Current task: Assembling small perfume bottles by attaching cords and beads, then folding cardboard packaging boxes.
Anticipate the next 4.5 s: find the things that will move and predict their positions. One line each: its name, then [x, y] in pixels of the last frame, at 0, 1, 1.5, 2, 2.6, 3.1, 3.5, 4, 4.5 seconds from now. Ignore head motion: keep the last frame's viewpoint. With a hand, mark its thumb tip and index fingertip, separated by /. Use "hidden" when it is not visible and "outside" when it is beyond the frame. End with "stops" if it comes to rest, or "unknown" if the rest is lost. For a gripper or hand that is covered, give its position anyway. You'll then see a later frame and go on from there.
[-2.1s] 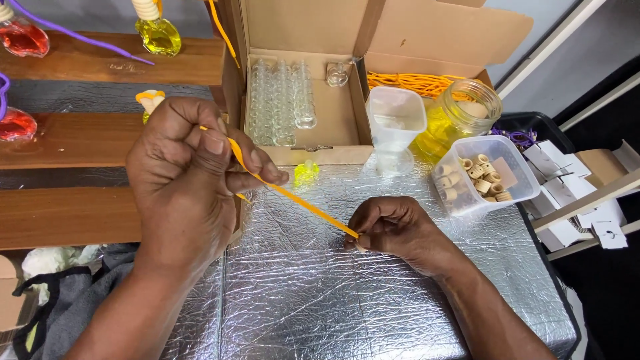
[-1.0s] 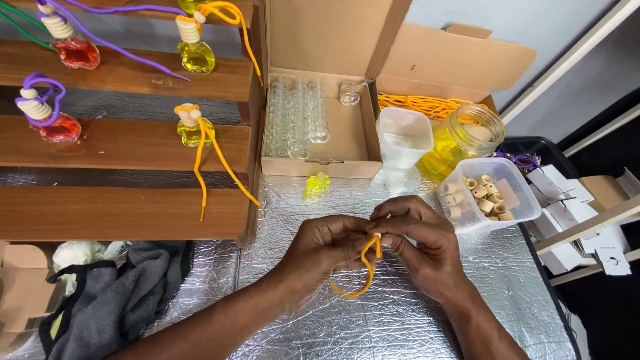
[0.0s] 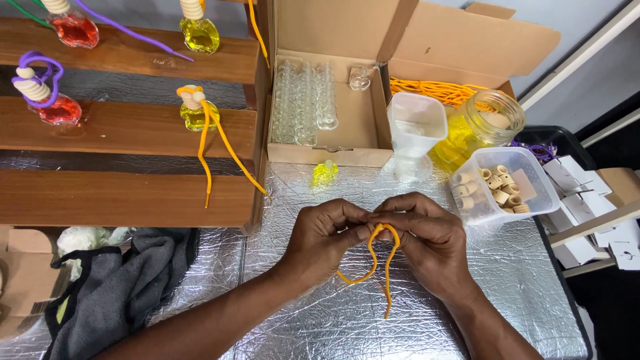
wooden cap with orange cord: [383, 231] [375, 225] [372, 224] [369, 225] [371, 224] [370, 226] [371, 226] [375, 228] [369, 227]
left hand: [374, 232]/[373, 223] [375, 228]/[369, 221] [374, 223]/[375, 221] [362, 214]/[351, 229] [361, 208]/[354, 238] [362, 213]/[345, 243] [360, 213]/[341, 239] [362, 214]/[356, 241] [336, 180]/[326, 171]
right hand: [382, 229]/[372, 216] [374, 231]/[377, 207] [367, 236]/[378, 190] [365, 238]/[367, 207] [362, 235]/[360, 207] [358, 234]/[358, 221] [358, 237]/[357, 217] [363, 239]/[358, 224] [376, 237]/[373, 225]

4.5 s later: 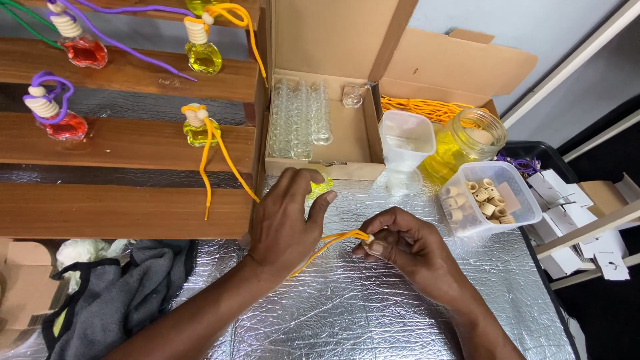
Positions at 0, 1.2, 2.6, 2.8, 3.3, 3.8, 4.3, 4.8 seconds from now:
wooden cap with orange cord: [362, 237] [382, 180] [366, 197] [361, 200] [363, 207] stops
small yellow perfume bottle: [320, 186] [358, 222] [344, 213] stops
left hand: [330, 193]/[320, 184] [366, 233]/[363, 216] [347, 220]/[354, 205] [353, 219]/[353, 201] [347, 221]/[353, 212] [343, 221]/[351, 206] [339, 220]/[351, 205] [341, 214]/[351, 202]
right hand: [369, 247]/[366, 235] [385, 187]/[378, 182] [370, 206]/[385, 203] [364, 213]/[353, 184] [354, 222]/[352, 188] [351, 216]/[346, 199] [355, 217]/[347, 207] [346, 216]/[351, 201]

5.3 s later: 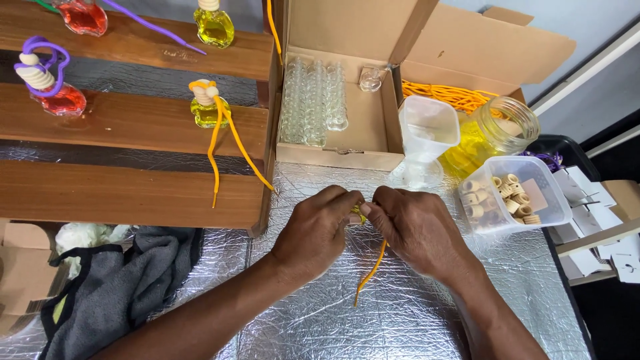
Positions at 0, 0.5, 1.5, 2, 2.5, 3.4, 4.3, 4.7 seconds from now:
wooden cap with orange cord: [380, 252] [378, 232] [310, 141] [361, 187] [369, 214] [382, 200] [371, 186] [370, 184]
small yellow perfume bottle: [357, 211] [365, 211] [317, 153] [340, 187] [354, 212] hidden [350, 196] [344, 192]
left hand: [355, 214]/[364, 200] [382, 224]/[377, 184] [326, 162]/[312, 147] [354, 197]/[354, 162] [355, 222]/[365, 211] [356, 220]/[371, 216] [351, 201]/[354, 185] [352, 202]/[354, 182]
right hand: [365, 202]/[380, 220] [375, 190]/[386, 211] [360, 195]/[348, 192] [371, 191]/[367, 170] [359, 217]/[368, 210] [369, 202]/[382, 222] [345, 207]/[366, 175] [422, 162]/[409, 173]

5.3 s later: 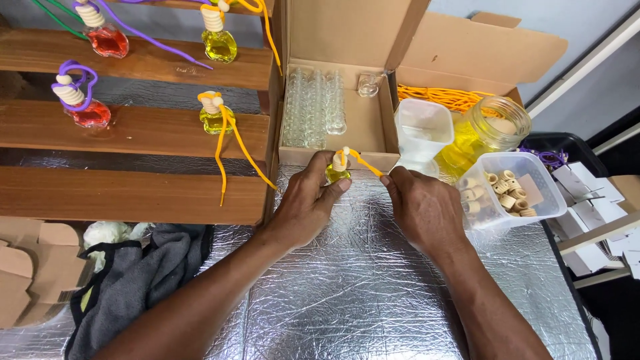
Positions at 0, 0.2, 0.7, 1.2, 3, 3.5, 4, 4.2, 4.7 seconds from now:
wooden cap with orange cord: [345, 157] [339, 167] [334, 163] [337, 161] [331, 165] stops
small yellow perfume bottle: [337, 175] [328, 181] [325, 176] [326, 184] [322, 181] stops
small folding cardboard box: hidden hidden hidden hidden hidden [215, 265] [359, 222] [360, 216] [359, 240]
left hand: [343, 180]/[344, 163] [340, 185]/[333, 166] [334, 185]/[324, 162] [337, 176]/[331, 178] unknown
right hand: [384, 175]/[396, 194] [383, 176]/[380, 174] [388, 174]/[381, 153] [395, 169]/[392, 169] [387, 176]/[376, 172] [397, 247]/[325, 255] [383, 187]/[375, 185] [391, 172]/[383, 174] [372, 192]/[363, 178]

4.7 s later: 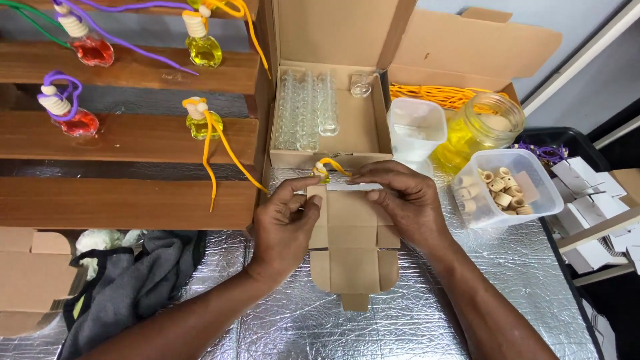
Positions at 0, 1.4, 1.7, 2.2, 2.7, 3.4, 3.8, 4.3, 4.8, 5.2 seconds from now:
small folding cardboard box: [353, 240] [352, 232] [353, 236] [354, 239] [356, 239] [350, 244] [352, 255] [348, 255] [348, 258] [350, 246]
left hand: [316, 203]/[318, 181] [325, 197]/[322, 170] [320, 193]/[322, 173] [319, 196]/[321, 182] [320, 196]/[325, 184] [324, 199]/[329, 188] [332, 205]/[333, 187] [329, 205]/[329, 183] [330, 210]/[335, 187] [322, 202]/[326, 179]
right hand: [364, 192]/[355, 178] [368, 176]/[370, 160] [377, 174]/[376, 165] [377, 179]/[377, 176] [383, 179]/[382, 179] [376, 176]/[375, 185] [370, 177]/[375, 174] [358, 190]/[350, 184] [356, 196]/[345, 182] [372, 170]/[362, 173]

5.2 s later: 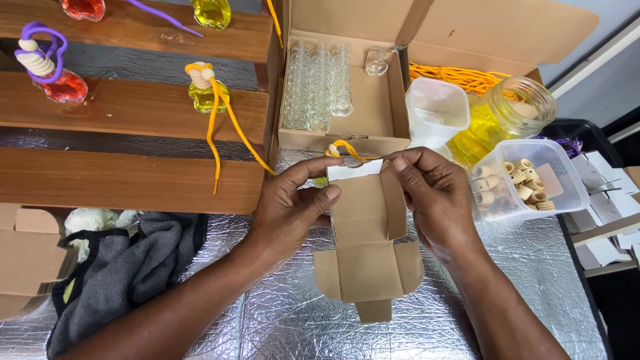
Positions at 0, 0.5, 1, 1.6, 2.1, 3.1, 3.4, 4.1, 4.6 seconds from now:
small folding cardboard box: [364, 236] [361, 233] [362, 218] [356, 197] [342, 194] [368, 221] [389, 234] [355, 174] [333, 164]
left hand: [336, 188]/[340, 162] [331, 197]/[334, 164] [356, 226]/[338, 179] [366, 227]/[338, 167] [364, 228]/[324, 168] [369, 250]/[355, 194] [371, 267]/[359, 206] [327, 230]/[325, 165] [307, 179]/[320, 168]
right hand: [392, 155]/[380, 158] [380, 169]/[370, 156] [358, 249]/[351, 154] [366, 227]/[368, 160] [371, 219]/[357, 188] [382, 204]/[385, 204] [417, 195]/[406, 177] [330, 230]/[350, 182] [348, 238]/[344, 186]

